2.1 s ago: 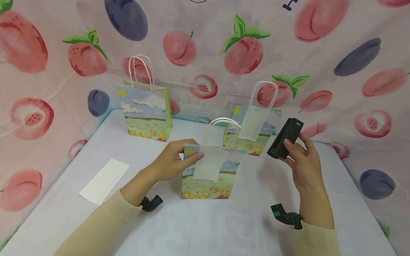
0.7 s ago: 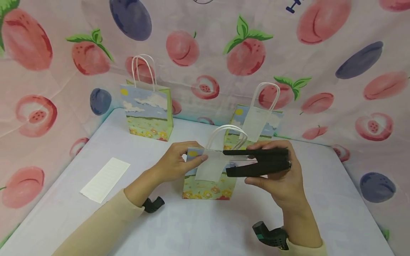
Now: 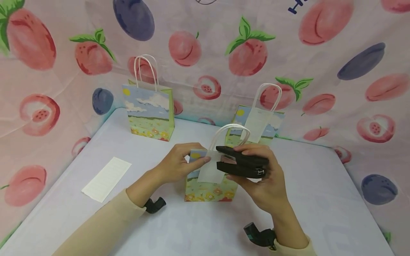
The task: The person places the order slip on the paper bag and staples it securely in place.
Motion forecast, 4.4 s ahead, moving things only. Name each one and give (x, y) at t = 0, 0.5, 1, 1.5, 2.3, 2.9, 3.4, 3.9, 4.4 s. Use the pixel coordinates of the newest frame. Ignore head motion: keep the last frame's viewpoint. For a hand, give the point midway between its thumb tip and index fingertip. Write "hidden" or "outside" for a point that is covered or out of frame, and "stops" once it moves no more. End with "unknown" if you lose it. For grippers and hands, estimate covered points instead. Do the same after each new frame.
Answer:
black stapler: (243, 163) (243, 160) (242, 163) (241, 156) (231, 148) (232, 150) (232, 150) (231, 151) (228, 150)
left hand: (209, 162) (211, 162) (212, 163) (213, 164) (213, 164) (213, 164) (212, 163) (214, 162) (220, 162)
right hand: (237, 166) (239, 161) (237, 164) (240, 153) (229, 150) (229, 150) (229, 151) (229, 151) (225, 149)

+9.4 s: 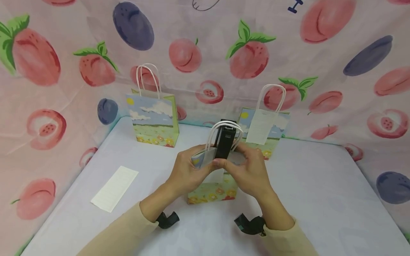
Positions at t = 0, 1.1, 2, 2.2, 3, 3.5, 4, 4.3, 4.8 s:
black stapler: (225, 141) (224, 142) (230, 148) (230, 151) (228, 152) (248, 145) (279, 134) (282, 130) (287, 133)
landscape-print paper bag with order slip: (214, 178) (213, 178) (213, 178) (211, 177) (210, 174) (211, 174) (207, 172) stops
left hand: (221, 156) (221, 158) (217, 154) (216, 155) (215, 151) (214, 152) (211, 153) stops
right hand: (217, 154) (218, 154) (226, 152) (225, 153) (226, 152) (244, 145) (273, 132) (280, 126) (288, 129)

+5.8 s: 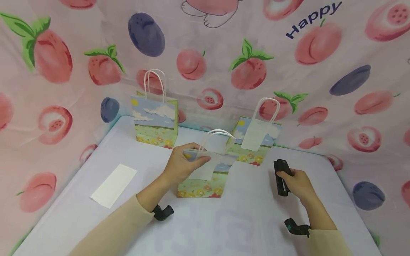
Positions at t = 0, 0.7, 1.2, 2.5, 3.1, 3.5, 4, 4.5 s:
black stapler: (282, 177) (289, 189) (290, 191) (293, 192) stops
landscape-print paper bag with order slip: (204, 174) (207, 174) (207, 175) (209, 174) (209, 155) (210, 143) (211, 137) (213, 137)
left hand: (210, 156) (203, 156) (188, 167) (187, 182) (189, 156) (192, 145) (193, 137) (193, 138)
right hand: (282, 171) (290, 183) (292, 182) (226, 186) (223, 165) (222, 157) (219, 153) (217, 154)

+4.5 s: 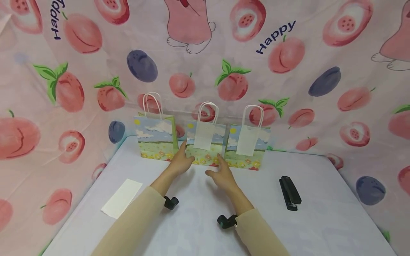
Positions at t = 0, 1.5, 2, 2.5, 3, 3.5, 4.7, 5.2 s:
landscape-print paper bag: (156, 137) (156, 138) (155, 139) (154, 140) (154, 144) (168, 150) (212, 180) (218, 185)
left hand: (190, 148) (140, 145) (142, 143) (138, 144) (137, 148) (150, 155) (191, 183) (197, 186)
right hand: (213, 161) (172, 154) (171, 152) (172, 154) (177, 157) (195, 162) (234, 173) (240, 178)

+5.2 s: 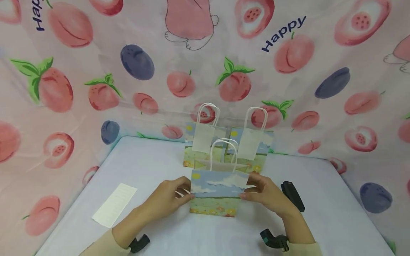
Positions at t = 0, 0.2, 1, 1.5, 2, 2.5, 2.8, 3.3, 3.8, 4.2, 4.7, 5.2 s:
left hand: (195, 193) (198, 183) (202, 175) (204, 174) (199, 177) (198, 174) (193, 175) (163, 177) (134, 187) (128, 190) stops
right hand: (241, 185) (241, 184) (243, 179) (239, 177) stops

